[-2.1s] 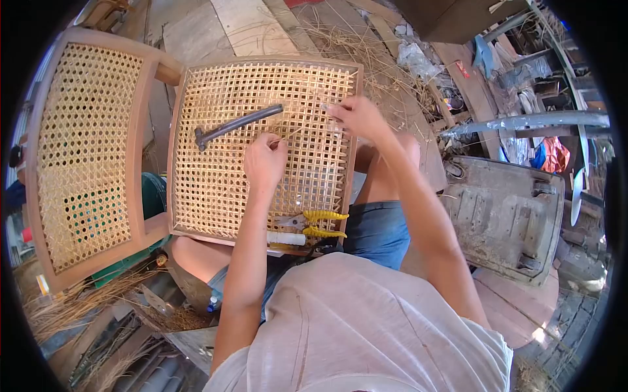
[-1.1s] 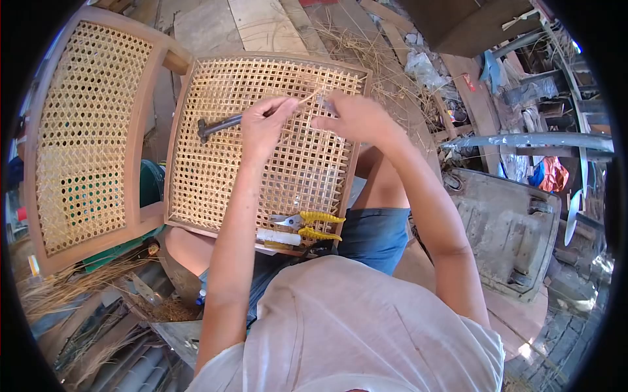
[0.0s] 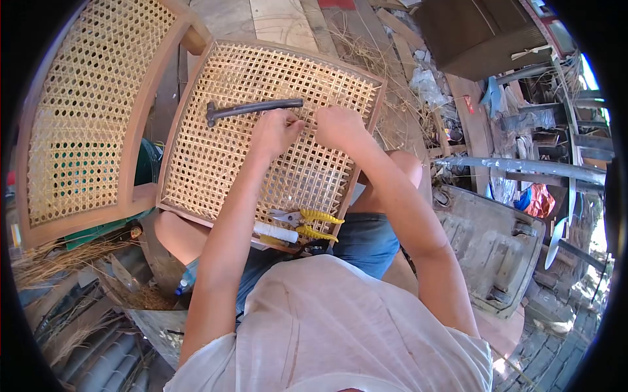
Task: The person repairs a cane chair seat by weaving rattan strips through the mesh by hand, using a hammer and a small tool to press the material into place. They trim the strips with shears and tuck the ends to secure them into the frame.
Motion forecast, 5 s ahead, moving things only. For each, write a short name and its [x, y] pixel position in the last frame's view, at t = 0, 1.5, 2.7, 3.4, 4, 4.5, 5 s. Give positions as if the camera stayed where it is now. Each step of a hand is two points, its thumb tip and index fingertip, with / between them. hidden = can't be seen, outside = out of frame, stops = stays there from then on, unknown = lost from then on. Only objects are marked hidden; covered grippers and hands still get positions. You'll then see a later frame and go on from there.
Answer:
black metal hammer: [251, 108] [251, 108] [241, 104] [254, 146] [256, 123] [270, 115] [305, 101]
small steel blade tool: [310, 123] [248, 150] [199, 182] [217, 174] [224, 169] [231, 165] [228, 156]
left hand: [301, 126]/[295, 125] [194, 198]/[180, 186] [192, 176]/[206, 177] [218, 160]/[226, 168] [220, 158]/[232, 164] [232, 151]/[242, 161] [214, 152]/[230, 164]
right hand: [321, 131]/[326, 128] [251, 146]/[249, 144] [237, 112]/[241, 99] [250, 135]/[246, 134] [253, 123]/[249, 119] [266, 121]/[257, 113] [292, 104]/[285, 98]

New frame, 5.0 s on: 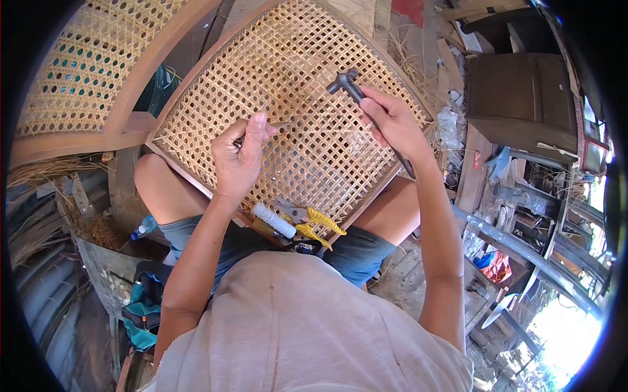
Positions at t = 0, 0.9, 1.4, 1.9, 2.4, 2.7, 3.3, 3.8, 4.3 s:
black metal hammer: [363, 102] [288, 102] [271, 105] [262, 107] [323, 185] [318, 193] stops
small steel blade tool: [269, 127] [227, 145] [207, 150] [203, 149] [278, 195] [361, 191] [404, 189] [383, 143] [373, 137]
thin rattan strip: hidden hidden hidden hidden hidden hidden [405, 141] [372, 124] [363, 125]
left hand: [257, 116]/[266, 137] [217, 129]/[232, 144] [196, 131]/[213, 149] [183, 134]/[203, 151] [291, 234]/[296, 218] [352, 236]/[379, 227] [404, 143]/[396, 137] [366, 121]/[358, 121] [356, 121]/[352, 115]
right hand: [362, 105]/[353, 93] [285, 110]/[282, 97] [266, 117]/[263, 105] [255, 121]/[250, 108] [302, 182]/[296, 177] [369, 188]/[353, 190] [409, 201]/[406, 190] [394, 156]/[393, 153] [380, 146]/[383, 147]

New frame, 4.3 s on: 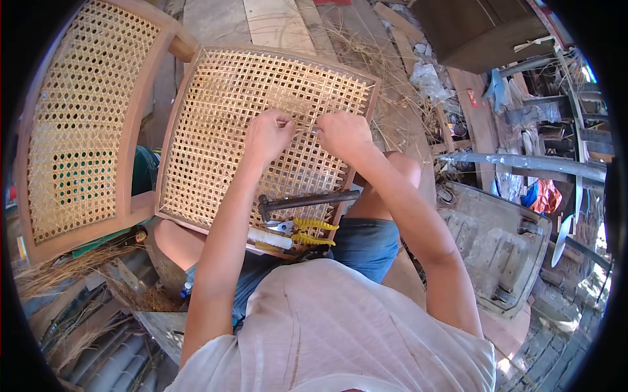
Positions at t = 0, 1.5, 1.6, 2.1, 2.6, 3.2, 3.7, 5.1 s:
small steel blade tool: [314, 129] [335, 127] [334, 126] [327, 123] [324, 124] [320, 125] hidden hidden
thin rattan strip: [299, 124] [313, 120] [312, 120] [316, 118] [309, 120] [315, 122] [359, 105] [328, 114]
left hand: [290, 125]/[287, 121] [307, 117]/[302, 117] [305, 119]/[299, 120] [310, 122]/[305, 120] [303, 120]/[298, 120] [316, 125]/[310, 121] [325, 120]/[327, 108] [325, 119]/[318, 115]
right hand: [323, 134]/[330, 133] [351, 128]/[351, 128] [350, 130]/[349, 128] [337, 126]/[339, 122] [328, 119]/[329, 118] [325, 121]/[337, 117] [387, 96]/[403, 99] [342, 119]/[345, 117]

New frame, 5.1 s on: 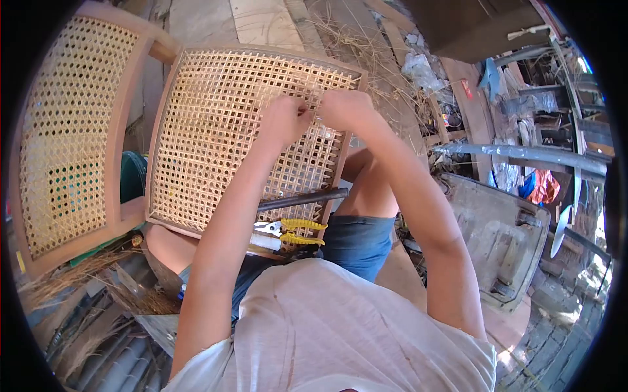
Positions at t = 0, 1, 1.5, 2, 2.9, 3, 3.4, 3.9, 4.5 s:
small steel blade tool: hidden [339, 111] [333, 111] [326, 111] [348, 102] [342, 105] hidden hidden hidden
thin rattan strip: [311, 111] [316, 105] [314, 105] [325, 104] [333, 90] [328, 95] [328, 102] [336, 102] [352, 97]
left hand: [308, 116]/[302, 112] [311, 103]/[308, 106] [310, 109]/[305, 107] [316, 113]/[312, 109] [326, 95]/[325, 98] [322, 99]/[319, 102] [319, 103]/[315, 105] [329, 106]/[324, 103] [323, 108]/[324, 101]
right hand: [326, 115]/[329, 112] [353, 114]/[351, 112] [332, 111]/[334, 109] [339, 111]/[342, 106] [357, 104]/[362, 102] [356, 104]/[357, 105] [344, 113]/[347, 113] [348, 106]/[352, 104] [371, 94]/[384, 93]

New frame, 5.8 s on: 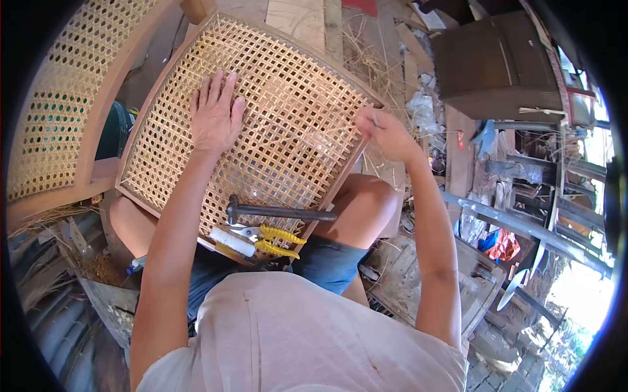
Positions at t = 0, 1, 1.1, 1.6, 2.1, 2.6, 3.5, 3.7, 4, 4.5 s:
small steel blade tool: [375, 120] [334, 134] [339, 131] [404, 145] [386, 137] [369, 131] hidden hidden hidden hidden
thin rattan strip: hidden hidden hidden [381, 130] [372, 121] [366, 123] [367, 129] [366, 129] [366, 131] [373, 128]
left hand: [241, 97]/[233, 72] [240, 98]/[235, 73] [238, 99]/[233, 74] [369, 129]/[365, 121] [364, 116]/[358, 122] [358, 119]/[352, 122] [360, 126]/[356, 121] [359, 125]/[358, 121] [355, 125]/[357, 121] [356, 131]/[358, 124]
right hand: [360, 122]/[358, 125] [340, 141]/[352, 143] [343, 139]/[352, 141] [408, 147]/[399, 147] [388, 138]/[387, 138] [375, 136]/[376, 134] [374, 136]/[378, 134] [374, 135]/[382, 134] [379, 132]/[382, 129] [388, 134]/[399, 136]

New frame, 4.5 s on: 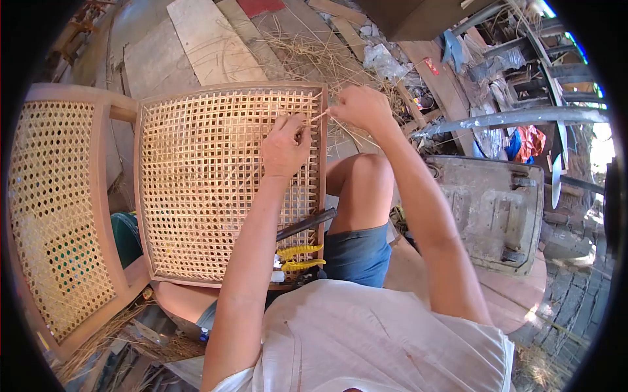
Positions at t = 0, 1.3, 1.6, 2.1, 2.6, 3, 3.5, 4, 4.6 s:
black metal hammer: [299, 227] [299, 227] [299, 227] [299, 227] [299, 227] [299, 227] [299, 227] [299, 227] [265, 240]
yellow-handled shears: [293, 259] [293, 259] [288, 262] [310, 224] [350, 134] [346, 132] [348, 120] [258, 207] [276, 207]
chisel with yellow-brown handle: [266, 286] [266, 286] [266, 286] [266, 286] [266, 286] [266, 286] [266, 286] [266, 286] [273, 233]
left hand: [305, 129]/[304, 121] [199, 195]/[189, 182] [203, 222]/[183, 210] [296, 131]/[290, 115] [318, 118]/[312, 104] [321, 113]/[318, 107] [310, 109]/[309, 104] [195, 202]/[194, 192] [265, 300]/[269, 288]
right hand: [337, 112]/[350, 107] [251, 191]/[263, 181] [278, 262]/[271, 255] [333, 253]/[315, 235] [344, 131]/[344, 128] [341, 130]/[341, 126] [344, 122]/[348, 119] [267, 224]/[253, 216] [280, 245]/[274, 238]

